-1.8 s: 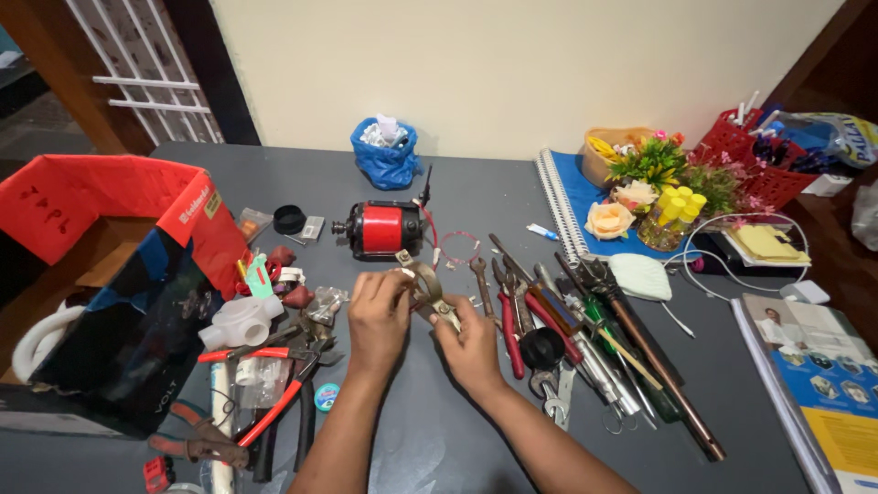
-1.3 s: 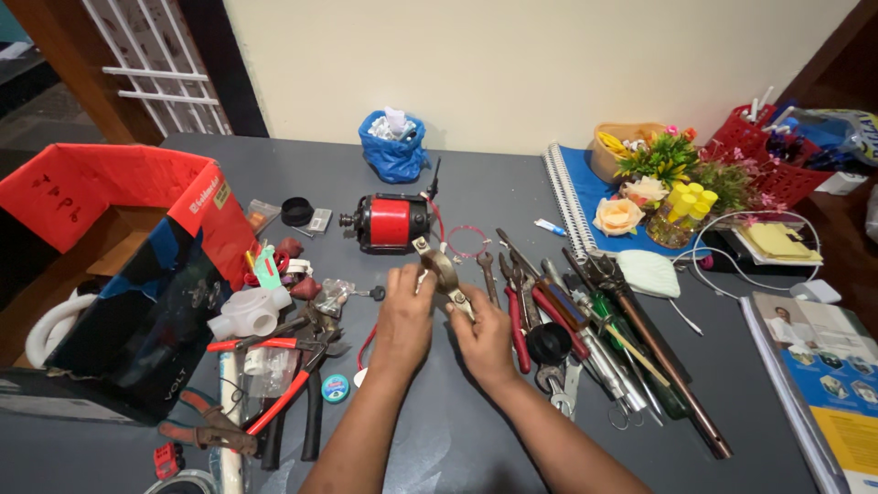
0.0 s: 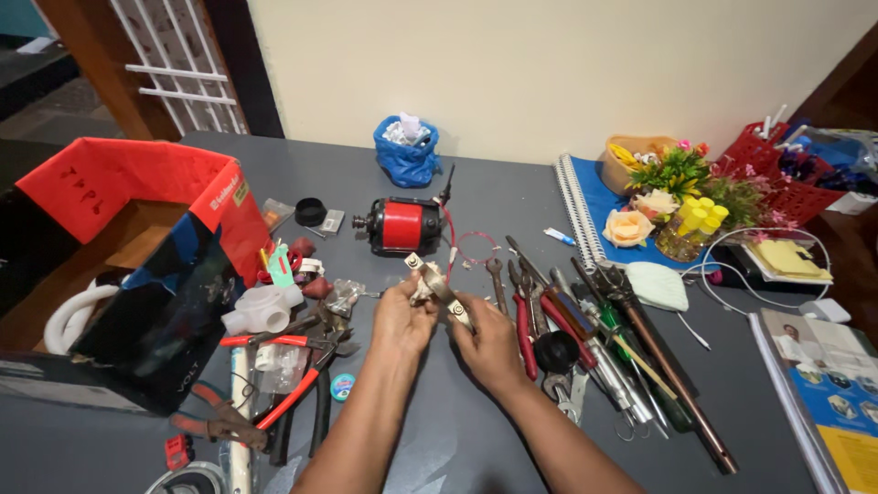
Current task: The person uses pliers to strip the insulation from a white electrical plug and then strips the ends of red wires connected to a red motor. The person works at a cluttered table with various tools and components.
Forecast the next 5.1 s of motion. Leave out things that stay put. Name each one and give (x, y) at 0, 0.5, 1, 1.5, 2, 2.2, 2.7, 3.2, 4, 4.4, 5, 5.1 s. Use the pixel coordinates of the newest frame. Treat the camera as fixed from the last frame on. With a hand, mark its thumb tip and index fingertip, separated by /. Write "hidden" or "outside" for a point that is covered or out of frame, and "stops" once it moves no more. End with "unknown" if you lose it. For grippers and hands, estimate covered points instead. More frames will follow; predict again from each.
metal ring clamp: (440, 288) (460, 280) (462, 288) (441, 319) (429, 308) (426, 301) (442, 306) (456, 292) (475, 295) (469, 299) (454, 259) (456, 257)
crumpled white cloth: (420, 290) (449, 287) (381, 271) (381, 274) (381, 278) (381, 279) (410, 271) (427, 276) (456, 287) (454, 287) (454, 300) (455, 298)
left hand: (416, 274)/(424, 270) (459, 288)/(445, 278) (379, 261)/(376, 245) (408, 285)/(413, 291) (381, 252)/(392, 262) (361, 259)/(385, 265) (415, 268)/(409, 245) (422, 276)/(430, 259) (454, 288)/(452, 273) (455, 295)/(454, 284) (446, 277)/(475, 268) (442, 269)/(476, 265)
right hand: (454, 318)/(459, 294) (470, 312)/(474, 293) (473, 306)/(473, 296) (455, 336)/(454, 310) (448, 325)/(445, 313) (445, 327)/(448, 307) (447, 322)/(454, 302) (461, 311)/(467, 293) (472, 306)/(481, 287) (467, 310)/(477, 285) (464, 316)/(473, 299) (462, 317)/(472, 299)

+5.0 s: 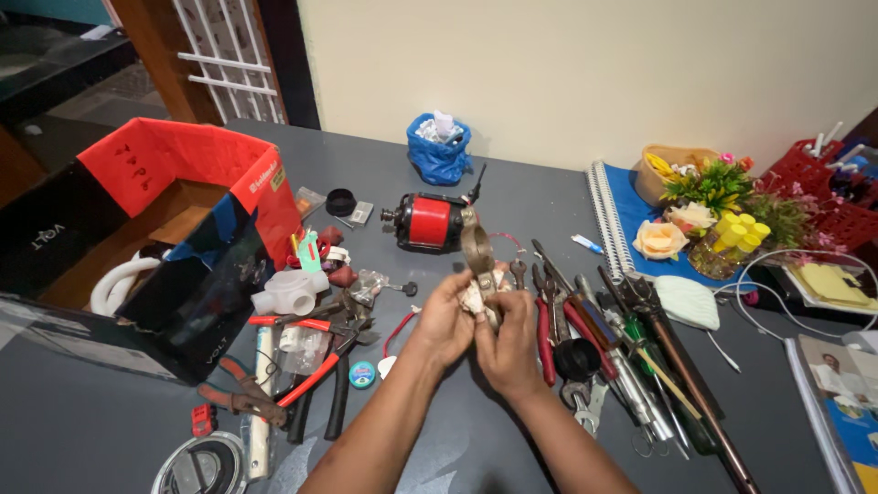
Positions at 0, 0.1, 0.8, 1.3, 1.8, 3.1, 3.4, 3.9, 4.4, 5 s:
metal ring clamp: (477, 258) (479, 255) (470, 291) (463, 315) (495, 322) (479, 306) (492, 304) (497, 295) stops
crumpled white cloth: (475, 299) (476, 297) (462, 308) (430, 269) (464, 273) (435, 264) (468, 269) (452, 264) (456, 271) (459, 276)
left hand: (468, 275)/(497, 269) (464, 267)/(499, 266) (486, 322)/(471, 316) (433, 268)/(429, 246) (492, 310)/(504, 280) (448, 261)/(436, 254) (476, 282)/(461, 254) (455, 263)/(454, 257) (456, 266)/(467, 266) (459, 270)/(470, 270)
right hand: (484, 315)/(495, 298) (482, 316)/(493, 298) (483, 319)/(490, 303) (477, 328)/(486, 319) (477, 322)/(494, 319) (472, 325)/(488, 323) (479, 319)/(496, 321) stops

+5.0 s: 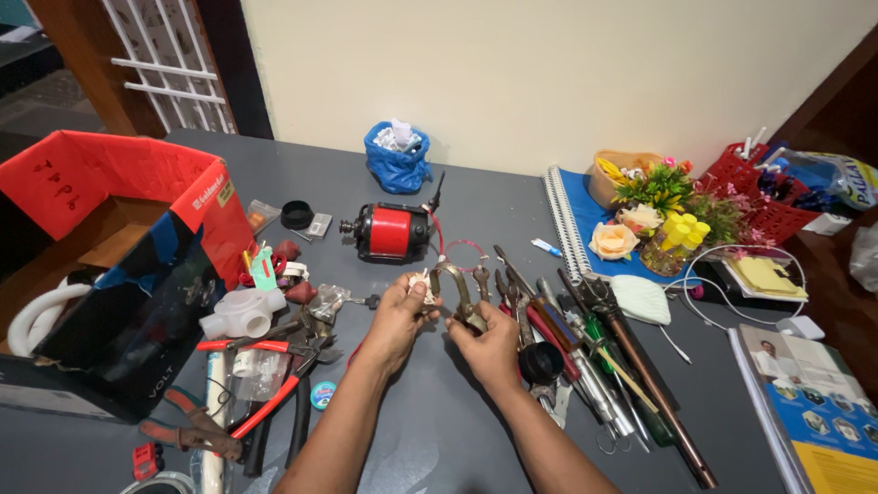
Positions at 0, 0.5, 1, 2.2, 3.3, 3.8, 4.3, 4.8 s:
metal ring clamp: (464, 302) (462, 304) (459, 305) (474, 290) (426, 334) (432, 320) (441, 310) (446, 312)
crumpled white cloth: (421, 287) (412, 282) (420, 271) (395, 291) (394, 315) (408, 304) (405, 295) (401, 285)
left hand: (421, 281)/(432, 280) (408, 276)/(414, 275) (423, 271)/(421, 261) (381, 283)/(398, 280) (378, 277)/(389, 275) (379, 276)/(401, 276) (407, 286)/(421, 264) (417, 301)/(424, 288)
right hand: (450, 321)/(460, 325) (449, 323)/(464, 326) (446, 324)/(465, 329) (458, 314)/(464, 316) (421, 355)/(428, 344) (435, 320)/(432, 330) (444, 330)/(464, 327) (451, 330)/(469, 325)

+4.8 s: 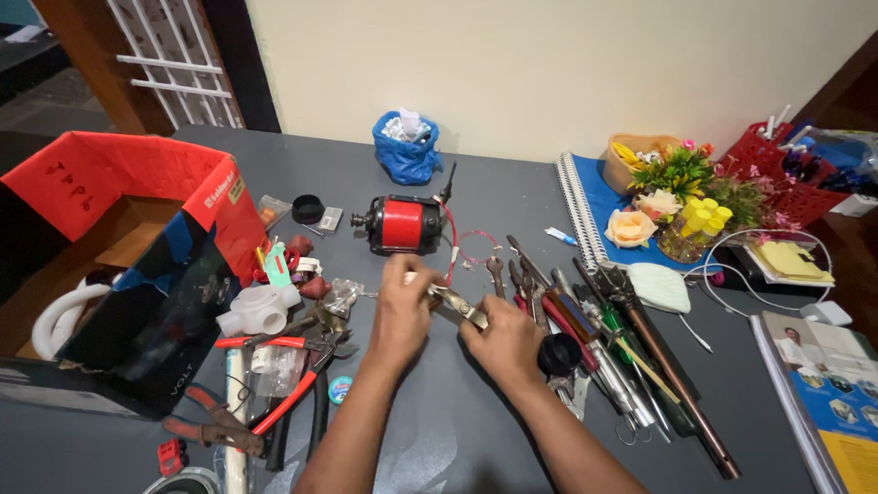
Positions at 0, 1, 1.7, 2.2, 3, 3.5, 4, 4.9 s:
metal ring clamp: (460, 305) (454, 316) (466, 325) (454, 326) (467, 313) (458, 309) (458, 308) (466, 332)
crumpled white cloth: (414, 279) (408, 301) (458, 289) (429, 277) (432, 275) (437, 315) (428, 302) (446, 281)
left hand: (431, 295)/(438, 281) (415, 266)/(427, 262) (454, 287)/(460, 276) (423, 285)/(422, 271) (428, 280)/(430, 258) (443, 289)/(454, 294) (427, 274)/(433, 272) (435, 282)/(447, 274)
right hand: (465, 323)/(483, 318) (455, 338)/(468, 333) (469, 304)/(461, 327) (455, 315)/(454, 339) (471, 305)/(458, 329) (472, 303)/(459, 331) (472, 303)/(461, 331) (465, 309)/(457, 339)

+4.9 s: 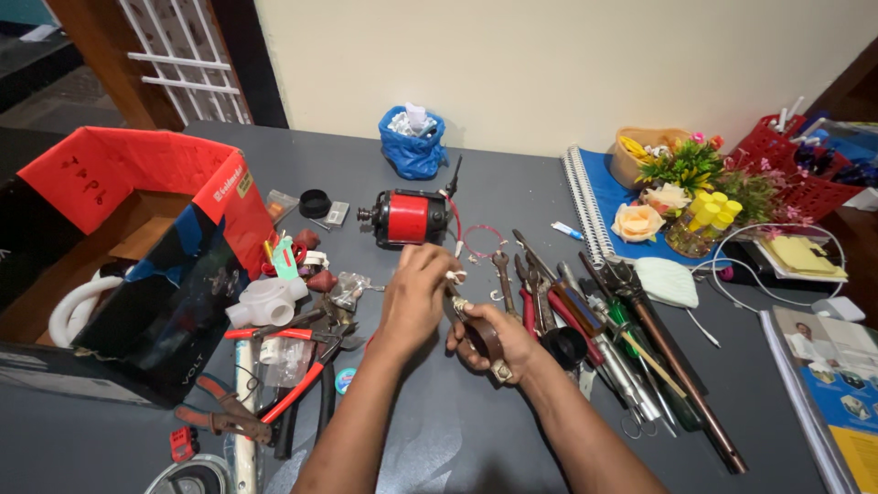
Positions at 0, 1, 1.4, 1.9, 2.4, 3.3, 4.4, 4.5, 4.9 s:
metal ring clamp: (473, 327) (493, 279) (567, 274) (563, 272) (570, 281) (582, 297) stops
crumpled white cloth: (454, 276) (455, 297) (454, 296) hidden hidden (439, 329) (419, 315) (417, 314) (418, 304)
orange-red handled cutting pliers: (317, 350) (317, 350) (317, 350) (317, 350) (317, 350) (291, 369) (367, 291) (417, 272) (444, 307)
left hand: (443, 277)/(455, 269) (443, 310)/(453, 294) (446, 305)/(454, 294) (438, 309)/(447, 298) (449, 321)/(454, 310) (436, 343)/(446, 329) (434, 320)/(439, 318) (417, 319)/(428, 311) (403, 287)/(424, 289)
right hand: (473, 304)/(464, 333) (486, 313)/(504, 264) (556, 295)/(584, 264) (554, 294)/(580, 272) (517, 297)/(529, 284) (287, 355)/(279, 344) (405, 313)/(364, 282) (420, 277)/(416, 270) (447, 305)/(445, 291)

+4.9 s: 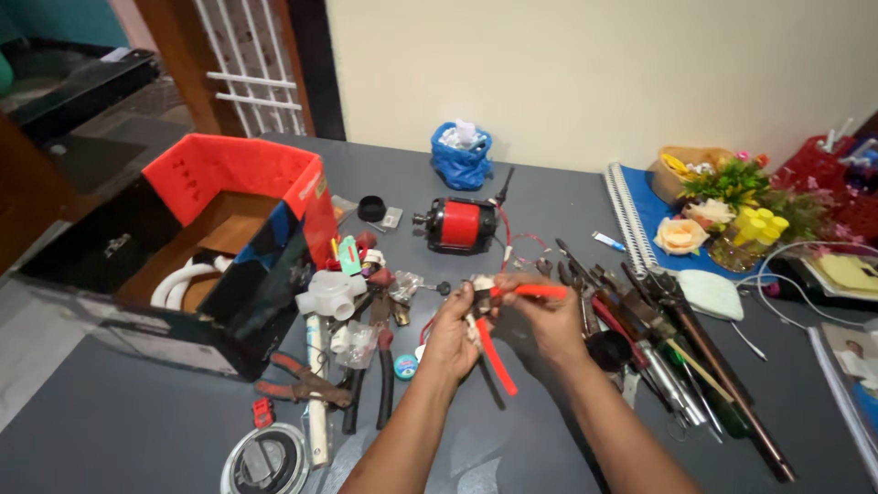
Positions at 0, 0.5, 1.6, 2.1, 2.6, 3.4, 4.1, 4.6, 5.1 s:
crumpled white cloth: (479, 298) (479, 291) (480, 268) (500, 286) (445, 269) (488, 288) (486, 290) (459, 261) (512, 279)
orange-red handled cutting pliers: (497, 306) (486, 316) (511, 306) (503, 314) (489, 324) (491, 332) (495, 307) (493, 318) (520, 313)
left hand: (466, 282)/(484, 285) (472, 287)/(477, 282) (478, 271)/(473, 256) (504, 275)/(502, 256) (450, 262)/(434, 247) (501, 299)/(492, 282) (489, 273)/(503, 276) (450, 259)/(459, 248) (520, 278)/(516, 270)
right hand: (508, 298)/(507, 286) (531, 303)/(504, 329) (530, 344)/(520, 339) (529, 358)/(513, 347) (532, 372)/(496, 358) (521, 372)/(492, 347) (513, 324)/(497, 323) (518, 326)/(520, 307) (532, 314)/(522, 307)

